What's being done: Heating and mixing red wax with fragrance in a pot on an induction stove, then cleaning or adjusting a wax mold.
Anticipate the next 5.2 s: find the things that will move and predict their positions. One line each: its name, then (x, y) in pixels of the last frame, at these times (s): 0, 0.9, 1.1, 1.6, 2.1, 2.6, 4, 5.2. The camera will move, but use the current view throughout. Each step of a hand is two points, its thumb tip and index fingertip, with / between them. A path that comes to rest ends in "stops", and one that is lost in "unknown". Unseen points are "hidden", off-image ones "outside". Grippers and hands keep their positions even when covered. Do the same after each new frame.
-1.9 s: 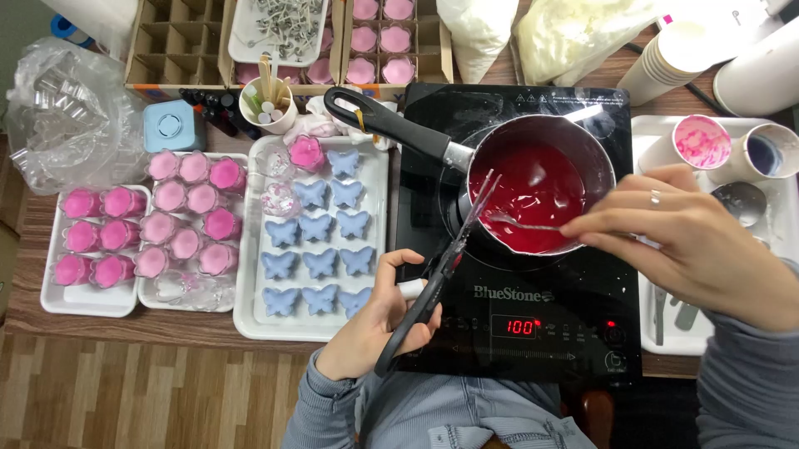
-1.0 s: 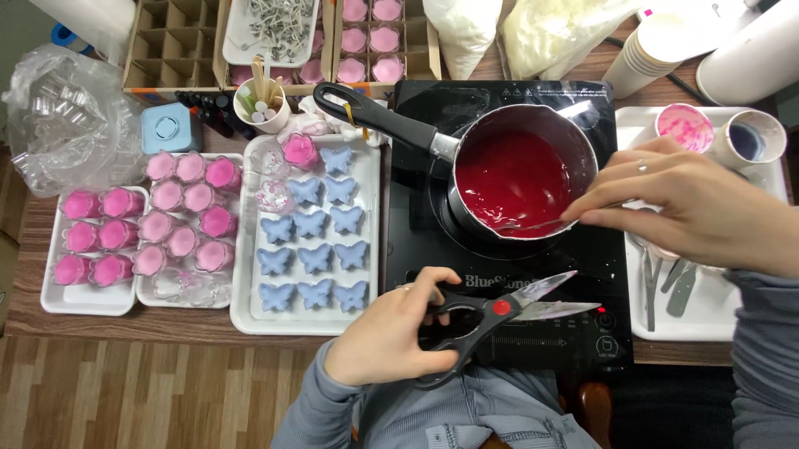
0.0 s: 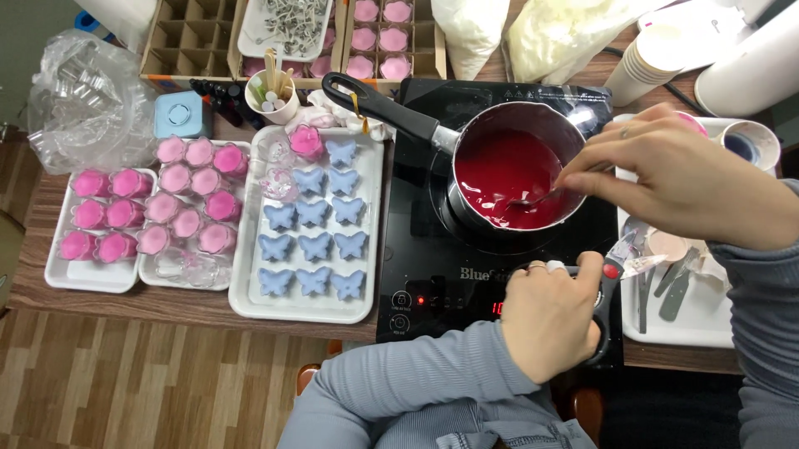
black-handled scissors with red pivot: (608, 272) (506, 298) (456, 292) (430, 265) (426, 265) stops
metal spoon: (549, 195) (548, 186) (554, 186) (556, 186) (545, 204) (557, 192) (502, 212) (530, 240)
left hand: (581, 314)/(581, 268) (445, 305)/(457, 281) (386, 286)/(411, 257) (379, 267)/(397, 235) (376, 266)/(395, 232) (379, 269)/(395, 244) (375, 266)/(395, 248) (424, 161)/(424, 123)
right hand: (572, 191)/(569, 184) (575, 195)/(580, 184) (581, 187)/(583, 184) (591, 186)/(585, 184) (585, 207)/(575, 203) (573, 207)/(579, 197) (528, 213)/(519, 211) (557, 249)/(547, 241)

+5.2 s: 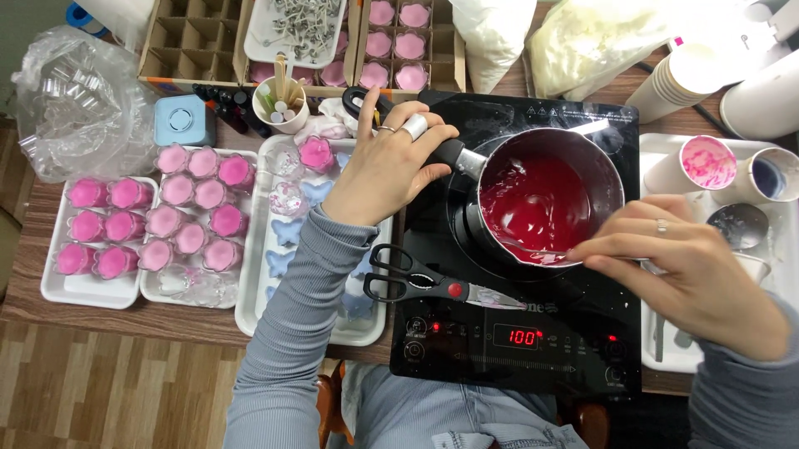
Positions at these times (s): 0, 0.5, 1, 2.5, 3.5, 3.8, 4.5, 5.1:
metal spoon: (562, 258) (575, 188) (564, 247) (561, 192) (559, 195) (561, 193) (561, 191) (553, 197)
left hand: (449, 172)/(451, 133) (443, 170)/(459, 136) (444, 189)/(444, 197) (522, 173)/(544, 128) (544, 156)/(572, 97) (540, 147)/(573, 92) (527, 140)/(571, 87) (525, 157)/(554, 132)
right hand: (592, 269)/(579, 260) (601, 194)/(597, 189) (611, 252)/(600, 249) (579, 214)/(587, 189) (554, 209)/(563, 197) (567, 205)/(575, 185) (569, 213)/(597, 197) (579, 198)/(575, 198)

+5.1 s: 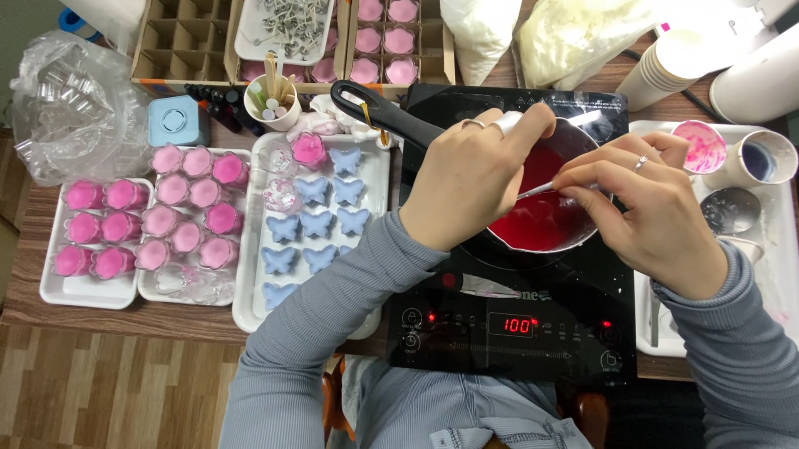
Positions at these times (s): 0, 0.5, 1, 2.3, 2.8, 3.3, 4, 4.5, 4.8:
metal spoon: (539, 190) (549, 186) (582, 159) stops
small dark bottle with purple label: hidden hidden hidden (212, 109) (170, 105) (287, 151) (510, 214) (524, 199) (525, 199)
small black bottle cap: hidden hidden hidden hidden (163, 100) (289, 125) (550, 210) (571, 190) (570, 184)
left hand: (513, 151)/(539, 125) (516, 191)/(525, 184) (405, 246)/(389, 215) (224, 123)/(201, 115) (165, 109)/(150, 108) (280, 186)/(260, 141) (517, 236)/(494, 187) (521, 221)/(509, 176) (526, 224)/(510, 161)
right hand: (567, 191)/(563, 190) (542, 212)/(559, 208) (435, 253)/(420, 218) (232, 118)/(225, 115) (197, 124)/(186, 96) (312, 171)/(298, 145) (545, 232)/(529, 191) (556, 218)/(552, 173) (553, 211)/(554, 166)

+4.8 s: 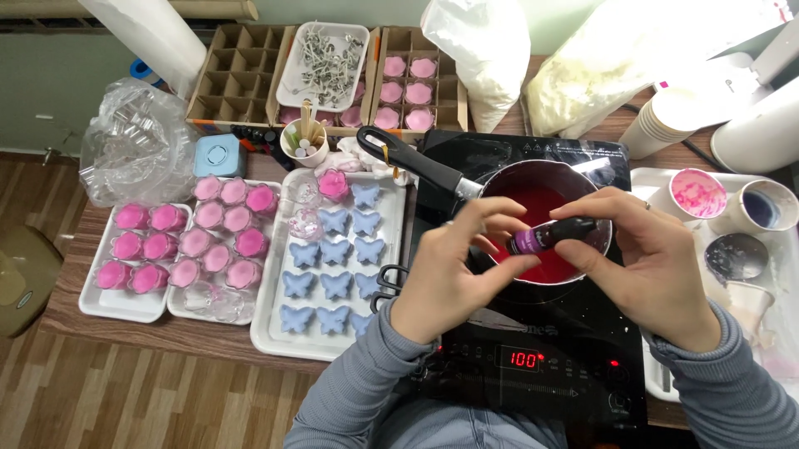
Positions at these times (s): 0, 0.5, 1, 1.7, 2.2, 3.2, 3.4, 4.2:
small dark bottle with purple label: (533, 239) (534, 220) (528, 208) (525, 213) (520, 225) (521, 230) (520, 214) (518, 205)
small black bottle cap: (573, 228) (570, 223) (561, 215) (565, 211) (555, 212) (554, 215) stops
left hand: (533, 261)/(519, 206) (535, 236)/(521, 187) (531, 224)/(509, 167) (529, 227)/(510, 170) (534, 244)/(523, 188) (539, 245)/(525, 188) (540, 233)/(520, 176) (538, 226)/(523, 188)
right hand: (560, 252)/(559, 212) (563, 241)/(565, 206) (552, 230)/(555, 202) (563, 229)/(568, 197) (559, 229)/(564, 194) (555, 230)/(561, 199) (546, 241)/(552, 218) (549, 236)/(554, 205)

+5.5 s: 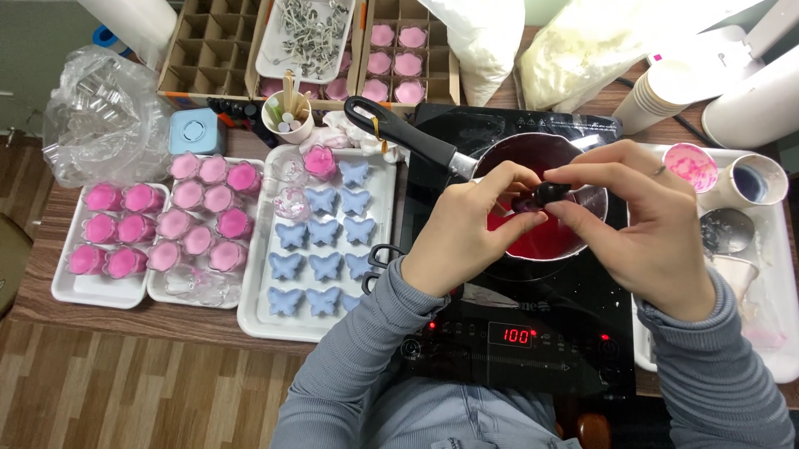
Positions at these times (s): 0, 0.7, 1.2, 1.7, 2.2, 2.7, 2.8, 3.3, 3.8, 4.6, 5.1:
small dark bottle with purple label: (526, 202) (529, 189) (532, 183) (530, 196) (523, 189) (539, 186) (541, 192) (518, 195) (527, 200) (523, 198) (518, 193)
small black bottle cap: (553, 192) (573, 178) (566, 180) (559, 183) (567, 185) (527, 204) (520, 207) (560, 185) (568, 194) (557, 194) (554, 190)
left hand: (543, 215)/(534, 180) (534, 209)/(521, 177) (552, 198)/(542, 164) (541, 217)/(530, 178) (534, 206)/(525, 164) (551, 206)/(540, 159) (554, 211)/(546, 160) (541, 211)/(533, 173) (539, 218)/(539, 188) (529, 208)/(531, 185) (528, 203)/(527, 177)
right hand: (555, 212)/(558, 177) (570, 196)/(575, 160) (546, 222)/(545, 193) (554, 200)/(556, 166) (563, 205)/(564, 171) (540, 220)/(544, 191) (540, 220)/(545, 195) (547, 198)/(550, 174) (552, 210)/(557, 186) (556, 204)/(550, 183) (558, 204)/(544, 187)

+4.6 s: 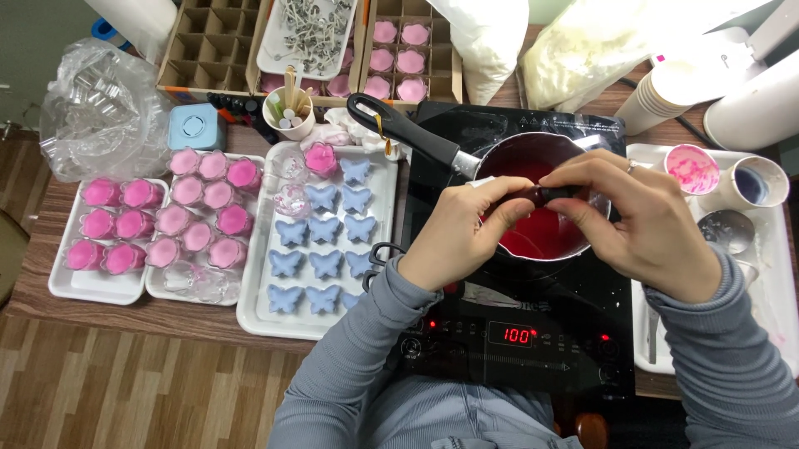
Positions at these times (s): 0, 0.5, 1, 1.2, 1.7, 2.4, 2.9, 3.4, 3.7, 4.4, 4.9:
small dark bottle with purple label: (524, 197) (520, 193) (524, 192) (524, 192) (527, 195) (528, 196) (539, 191) (539, 187) (535, 189) (531, 196) (526, 194)
small black bottle cap: (559, 193) (556, 190) (557, 186) (564, 182) (569, 187) (572, 188) (589, 180) (648, 206) (637, 245) (604, 270) (601, 273)
right hand: (558, 204)/(552, 182) (560, 204)/(546, 186) (572, 206)/(557, 196) (559, 201)/(559, 171) (561, 213)/(562, 166) (562, 203)/(567, 164) (591, 200)/(594, 166) (643, 227)/(670, 176) (632, 262)/(655, 234) (593, 284)/(598, 262) (632, 233)/(652, 223)

